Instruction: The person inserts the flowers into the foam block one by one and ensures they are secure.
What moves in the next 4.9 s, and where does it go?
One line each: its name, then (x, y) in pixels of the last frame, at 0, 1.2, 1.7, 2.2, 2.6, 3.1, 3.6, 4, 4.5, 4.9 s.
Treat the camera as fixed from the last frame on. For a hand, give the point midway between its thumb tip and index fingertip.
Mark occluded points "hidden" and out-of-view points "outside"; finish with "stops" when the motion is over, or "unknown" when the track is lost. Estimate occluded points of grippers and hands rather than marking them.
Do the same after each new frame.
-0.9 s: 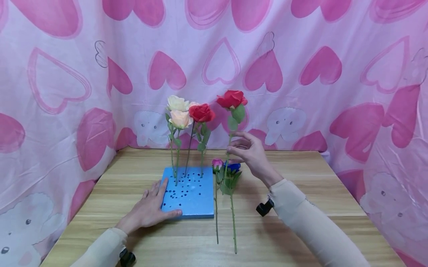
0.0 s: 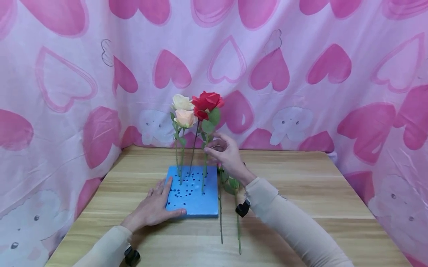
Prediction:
large red rose with green stem: (208, 126) (200, 128) (201, 130) (203, 131) stops
right hand: (206, 142) (196, 144) (198, 146) (201, 148) (207, 147) (218, 146) (231, 146) (241, 146) (248, 150) (247, 163)

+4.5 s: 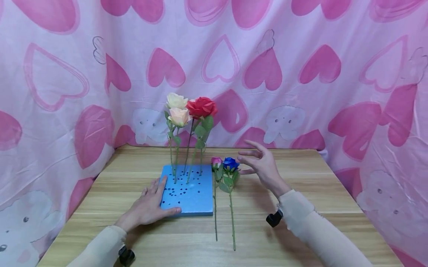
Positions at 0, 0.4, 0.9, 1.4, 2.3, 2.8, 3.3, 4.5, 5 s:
blue rose: (230, 185) (230, 185) (230, 185) (230, 185) (235, 185) (235, 185) (237, 185) (246, 148) (245, 133)
right hand: (243, 148) (241, 161) (237, 172) (240, 179) (236, 186) (234, 190) (235, 193) (245, 158) (242, 147)

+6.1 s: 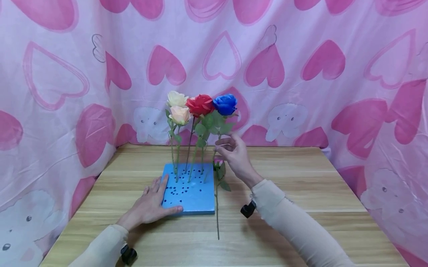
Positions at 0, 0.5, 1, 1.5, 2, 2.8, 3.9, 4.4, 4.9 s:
right hand: (217, 139) (213, 141) (211, 144) (211, 147) (212, 148) (223, 149) (224, 173) (220, 183) (219, 185)

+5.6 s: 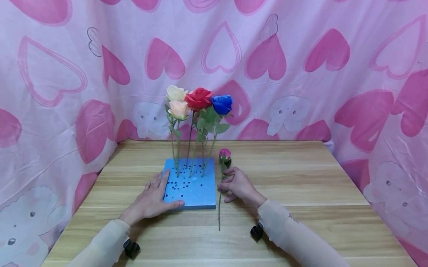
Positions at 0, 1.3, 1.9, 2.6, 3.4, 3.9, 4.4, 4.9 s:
small pink rose: (223, 174) (230, 158) (246, 140) (245, 128) (201, 132) (181, 134) (175, 136) (172, 140)
right hand: (222, 180) (231, 168) (245, 153) (243, 143) (200, 150) (180, 151) (174, 152) (171, 156)

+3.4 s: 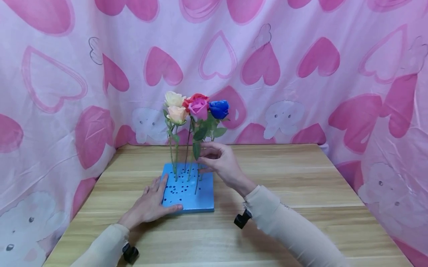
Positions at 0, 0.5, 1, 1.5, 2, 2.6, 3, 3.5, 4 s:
small pink rose: (199, 135) (179, 137) (173, 140) (170, 143) (173, 144) (176, 142) (182, 141) stops
right hand: (198, 153) (179, 154) (172, 156) (170, 159) (170, 163) (174, 164) (181, 164) (187, 167) (206, 161)

